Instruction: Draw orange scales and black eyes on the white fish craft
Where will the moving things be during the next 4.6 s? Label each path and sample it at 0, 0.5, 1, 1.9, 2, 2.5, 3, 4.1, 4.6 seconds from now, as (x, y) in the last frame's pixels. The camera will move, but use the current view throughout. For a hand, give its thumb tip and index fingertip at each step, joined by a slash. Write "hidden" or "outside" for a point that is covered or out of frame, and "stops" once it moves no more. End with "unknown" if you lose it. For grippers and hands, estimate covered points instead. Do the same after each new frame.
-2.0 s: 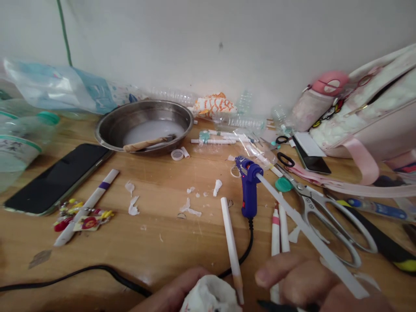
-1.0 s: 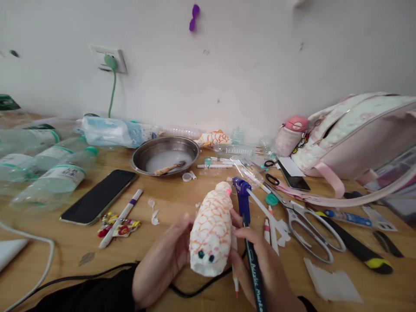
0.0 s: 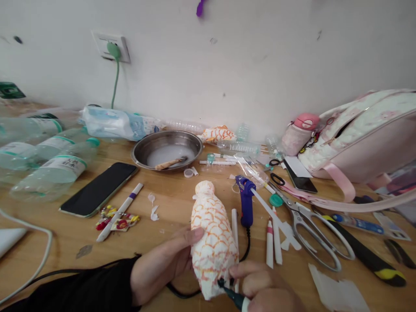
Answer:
black acrylic marker: (257, 293) (249, 300) (247, 301) (248, 303) (254, 303) (257, 304) (247, 302) (244, 303) (248, 302)
left hand: (206, 227)/(222, 228) (206, 228)/(221, 230) (206, 230)/(220, 231) (206, 228)/(221, 230) (206, 227)/(223, 232) (198, 231)/(219, 227) (196, 230)/(218, 226) (194, 235)/(214, 248) (197, 233)/(206, 238)

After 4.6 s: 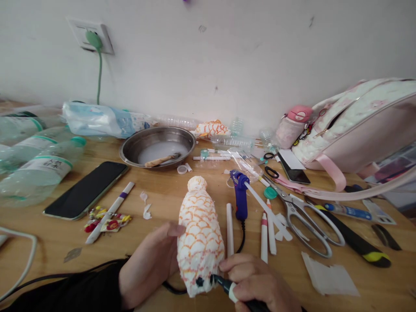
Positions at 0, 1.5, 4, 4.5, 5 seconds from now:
black acrylic marker: (240, 296) (229, 300) hidden hidden (252, 287)
left hand: (189, 229)/(198, 233) (190, 233)/(202, 239) (187, 230)/(211, 224) (185, 229)/(201, 233) (187, 224)/(206, 222)
right hand: (240, 308)/(232, 304) outside unknown

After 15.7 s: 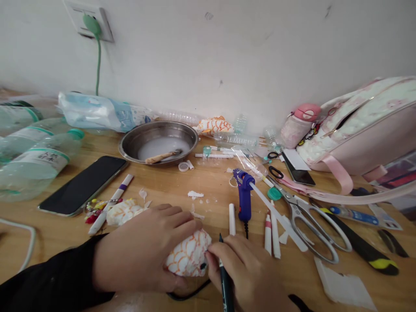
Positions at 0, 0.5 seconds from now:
right hand: (215, 251)/(211, 261) (224, 258)/(215, 267)

